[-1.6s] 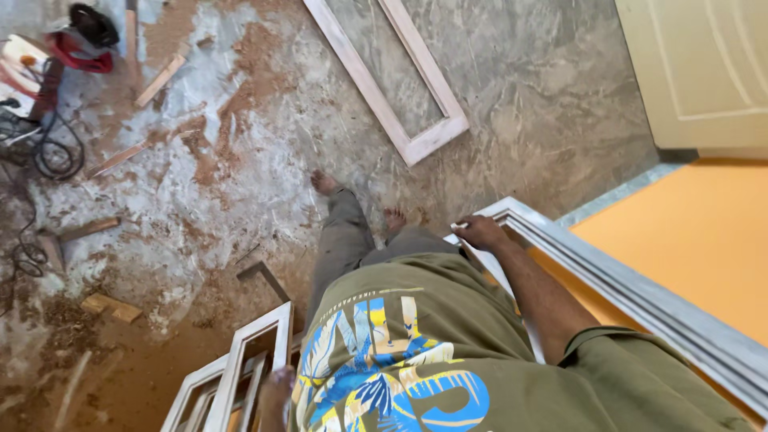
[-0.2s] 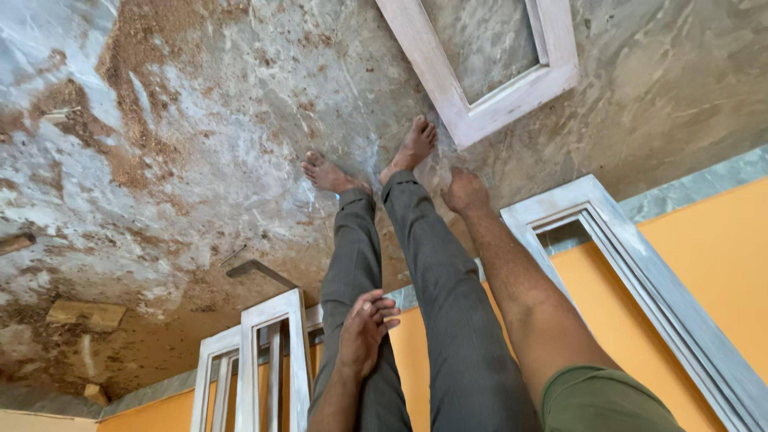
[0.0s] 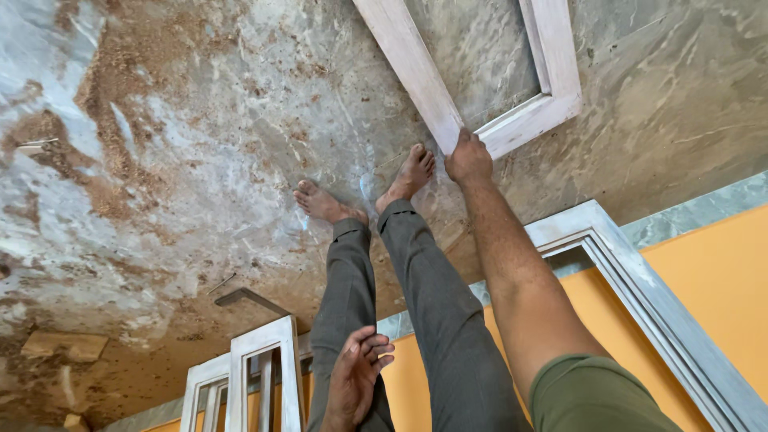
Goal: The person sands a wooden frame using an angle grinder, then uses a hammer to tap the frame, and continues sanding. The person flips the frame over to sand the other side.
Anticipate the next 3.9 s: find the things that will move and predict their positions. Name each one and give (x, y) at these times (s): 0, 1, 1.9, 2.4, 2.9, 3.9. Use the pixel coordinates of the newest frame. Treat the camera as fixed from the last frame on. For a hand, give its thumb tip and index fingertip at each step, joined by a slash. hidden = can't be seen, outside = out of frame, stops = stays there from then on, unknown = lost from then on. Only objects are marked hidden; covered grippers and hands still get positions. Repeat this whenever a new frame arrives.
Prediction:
pale pink wooden frame: (480, 42) hidden hidden outside outside outside
left hand: (353, 346)/(371, 330) (356, 305)/(371, 292) (636, 164)/(607, 156) (295, 275)/(313, 259) (76, 416)/(87, 401) outside/(62, 422)
right hand: (444, 156)/(465, 126) (462, 209)/(484, 162) (654, 415)/(655, 344) (669, 326)/(639, 233) (232, 345)/(148, 277) outside

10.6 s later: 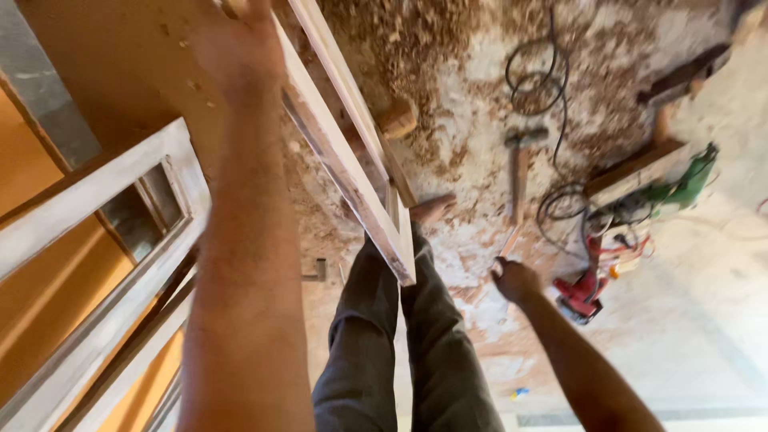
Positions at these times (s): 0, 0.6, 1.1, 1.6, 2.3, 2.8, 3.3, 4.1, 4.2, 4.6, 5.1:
pale pink wooden frame: (318, 96) (271, 1) (248, 8) (261, 14) (299, 36) stops
red and black angle grinder: hidden hidden hidden hidden outside (535, 199) (522, 172) (455, 160) (442, 142) (469, 204) (459, 165)
left hand: outside (286, 1)/outside (302, 90)/(278, 101) (299, 78)/(276, 91) (402, 97)/(370, 100) (496, 245)/(478, 238) (508, 230)/(496, 228) (478, 187)/(462, 189) (471, 177)/(455, 177) (487, 217)/(478, 222) (484, 192)/(470, 198)
right hand: (484, 267)/(491, 251) (503, 130)/(507, 95) unknown

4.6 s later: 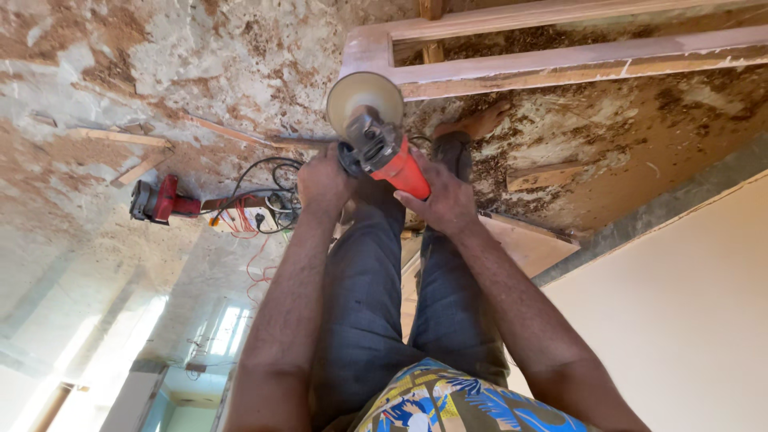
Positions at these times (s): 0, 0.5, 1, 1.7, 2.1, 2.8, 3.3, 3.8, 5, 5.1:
red and black angle grinder: (386, 156) (431, 154) (463, 149) (422, 149) (494, 146) (414, 141) (614, 119) (556, 115) (498, 121) (451, 118)
left hand: (355, 162)/(339, 148) (392, 165)/(376, 148) (423, 160)/(412, 146) (388, 165)/(369, 149) (447, 162)/(437, 142) (391, 156)/(369, 144) (567, 116)/(557, 102) (507, 103)/(506, 87) (445, 121)/(440, 115) (416, 137)/(401, 125)
right hand: (397, 198)/(418, 144) (434, 199)/(458, 148) (469, 196)/(497, 144) (432, 191)/(451, 138) (490, 191)/(523, 146) (419, 175)/(451, 122) (591, 147)/(623, 117) (539, 142)/(573, 115) (474, 148)/(498, 112) (436, 153)/(460, 110)

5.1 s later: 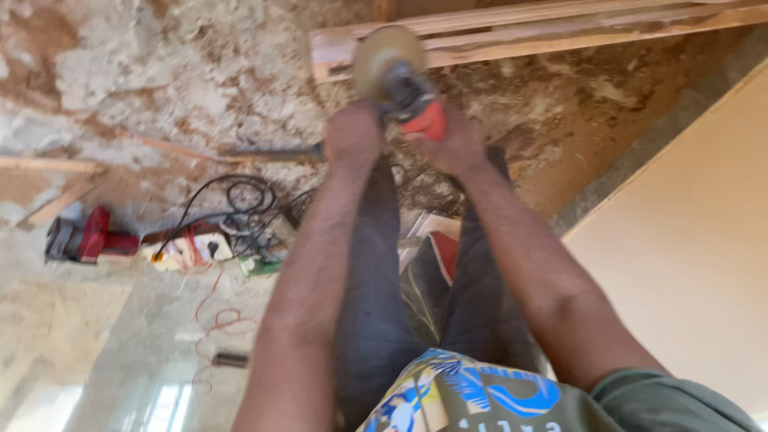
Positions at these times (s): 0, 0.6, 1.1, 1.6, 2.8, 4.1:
red and black angle grinder: (414, 106) (487, 94) (622, 82) (610, 84) (496, 83) (767, 84)
left hand: (381, 129)/(365, 119) (469, 96)/(454, 72) (598, 75)/(584, 67) (570, 76)/(564, 68) (478, 78)/(460, 61) unknown
right hand: (406, 136)/(423, 95) (477, 127)/(504, 87) (608, 111)/(632, 82) (597, 109)/(617, 87) (483, 117)/(507, 77) (748, 64)/(744, 63)

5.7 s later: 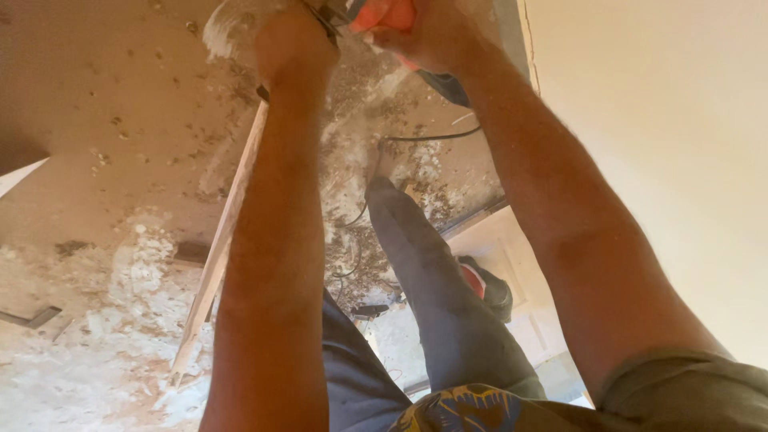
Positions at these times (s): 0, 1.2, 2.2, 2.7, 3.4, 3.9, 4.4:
red and black angle grinder: (382, 14) (232, 279) (238, 307) (302, 205) (229, 323) (229, 320) (263, 270)
left hand: outside (247, 291)/(235, 290) (252, 314)/(244, 316) (295, 231)/(289, 230) (249, 329)/(236, 328) (248, 328)/(242, 329) (274, 284)/(258, 284)
right hand: (370, 34)/outside (238, 314)/(224, 277) (242, 338)/(218, 298) (312, 234)/(310, 198) (225, 361)/(204, 324) (230, 354)/(213, 313) (266, 304)/(254, 260)

